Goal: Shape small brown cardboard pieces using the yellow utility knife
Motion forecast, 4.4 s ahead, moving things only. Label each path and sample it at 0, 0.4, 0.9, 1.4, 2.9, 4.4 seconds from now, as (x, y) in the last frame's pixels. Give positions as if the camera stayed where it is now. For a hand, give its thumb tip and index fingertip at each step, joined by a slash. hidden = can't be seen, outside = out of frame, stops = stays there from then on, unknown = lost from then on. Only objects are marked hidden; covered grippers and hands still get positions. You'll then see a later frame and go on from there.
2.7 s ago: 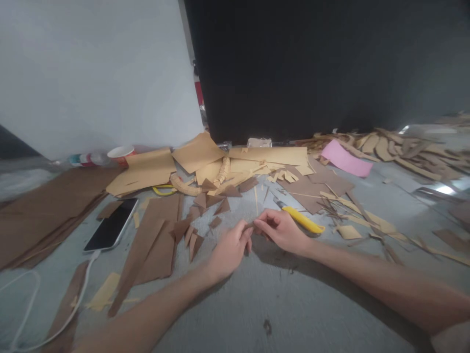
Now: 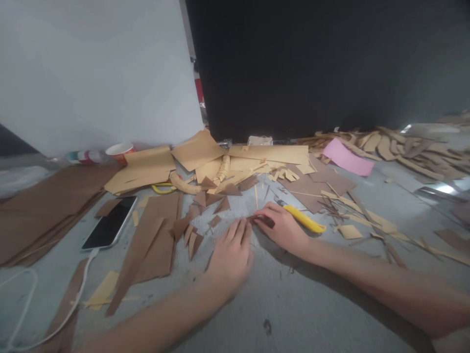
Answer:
left hand: (246, 248)/(252, 226) (247, 246)/(254, 224) (246, 244)/(253, 225) (243, 242)/(253, 226) (237, 244)/(253, 227) (236, 241)/(253, 228)
right hand: (258, 219)/(253, 218) (255, 217)/(257, 221) (256, 218)/(255, 223) (258, 225)/(257, 230) (266, 227)/(260, 230) (262, 236)/(257, 232)

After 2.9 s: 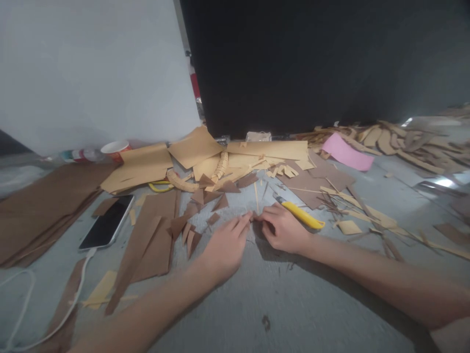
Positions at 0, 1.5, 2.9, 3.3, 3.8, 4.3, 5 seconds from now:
small brown cardboard piece: (253, 216) (251, 216) (252, 218) (249, 217) (246, 220) stops
left hand: (236, 241)/(251, 224) (235, 239)/(251, 226) (240, 237)/(251, 223) (242, 242)/(251, 225) (233, 232)/(248, 218) stops
right hand: (264, 224)/(259, 227) (261, 233)/(256, 229) (263, 235)/(252, 220) (256, 234)/(252, 216) (250, 233)/(250, 215) (254, 228)/(254, 226) (254, 229)/(256, 231)

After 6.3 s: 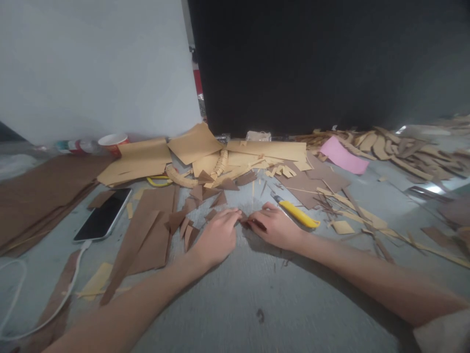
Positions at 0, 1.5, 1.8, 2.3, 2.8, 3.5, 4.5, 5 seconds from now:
left hand: (229, 226)/(243, 219) (236, 236)/(248, 222) (236, 237)/(249, 222) (235, 239)/(247, 222) (236, 239)/(249, 224) (244, 229)/(246, 224) (241, 230)/(249, 223) (240, 231)/(247, 223)
right hand: (251, 222)/(251, 225) (255, 226)/(257, 231) (256, 227)/(252, 231) (254, 229)/(255, 232) (257, 227)/(264, 237) (250, 229)/(254, 226) (256, 223)/(254, 221) (259, 227)/(257, 226)

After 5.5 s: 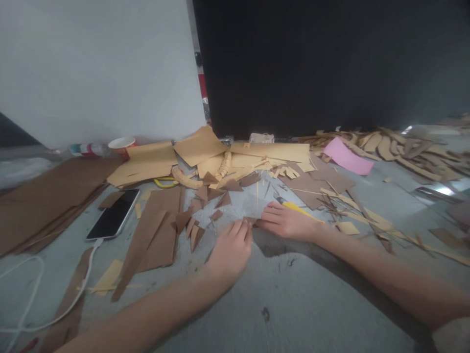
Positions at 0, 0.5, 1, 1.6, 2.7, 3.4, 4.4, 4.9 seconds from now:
small brown cardboard piece: (253, 222) (251, 222) (251, 221) (251, 221) (254, 221) (259, 225) (261, 230) (260, 230)
left hand: (243, 238)/(251, 226) (244, 243)/(252, 229) (252, 244)/(253, 229) (249, 247)/(253, 227) (247, 240)/(250, 222) (251, 242)/(259, 226) (253, 243)/(260, 230) (252, 244)/(258, 230)
right hand: (263, 227)/(260, 228) (255, 220)/(261, 225) (255, 220)/(261, 225) (254, 220)/(261, 223) (262, 228)/(272, 239) (261, 211)/(261, 217) (260, 216)/(266, 225) (259, 219)/(264, 228)

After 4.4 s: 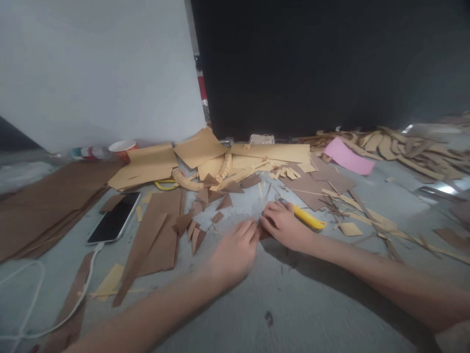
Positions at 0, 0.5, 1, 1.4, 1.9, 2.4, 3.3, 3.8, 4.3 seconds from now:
small brown cardboard piece: (263, 231) (262, 232) (259, 224) (259, 225) (261, 226) (260, 223) (259, 226) (257, 225) (254, 223)
left hand: (255, 245)/(262, 232) (254, 246)/(260, 232) (254, 244)/(258, 226) (252, 243)/(260, 228) (252, 244)/(257, 229) (252, 244)/(257, 228) (251, 240)/(258, 232) (245, 234)/(258, 223) (246, 229)/(258, 222)
right hand: (262, 217)/(267, 226) (260, 220)/(266, 229) (260, 220)/(262, 224) (259, 222)/(259, 221) (262, 220)/(267, 227) (260, 221)/(265, 226) (266, 229)/(266, 234) (263, 228)/(265, 230) (261, 226)/(262, 230)

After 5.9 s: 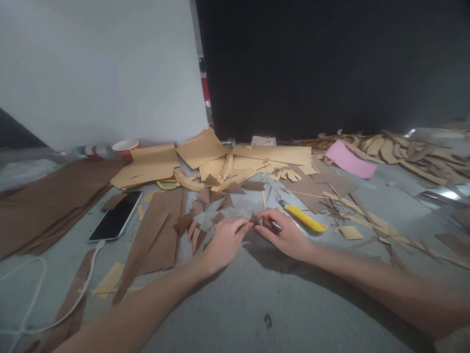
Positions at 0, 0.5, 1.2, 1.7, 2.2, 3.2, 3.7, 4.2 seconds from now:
small brown cardboard piece: (254, 220) (254, 222) (251, 226) (251, 259) (255, 240) (254, 223) (252, 221) (251, 221)
left hand: (252, 222)/(250, 235) (253, 224)/(251, 236) (259, 229)/(253, 238) (244, 214)/(247, 222) (244, 216)/(247, 223) (258, 229)/(253, 241) (254, 218)/(256, 225) (252, 217)/(255, 218)
right hand: (259, 225)/(259, 219) (259, 225)/(256, 222) (254, 227)/(248, 223) (256, 264)/(258, 245) (257, 241)/(256, 243) (260, 224)/(260, 227) (261, 224)/(252, 224) (259, 228)/(251, 230)

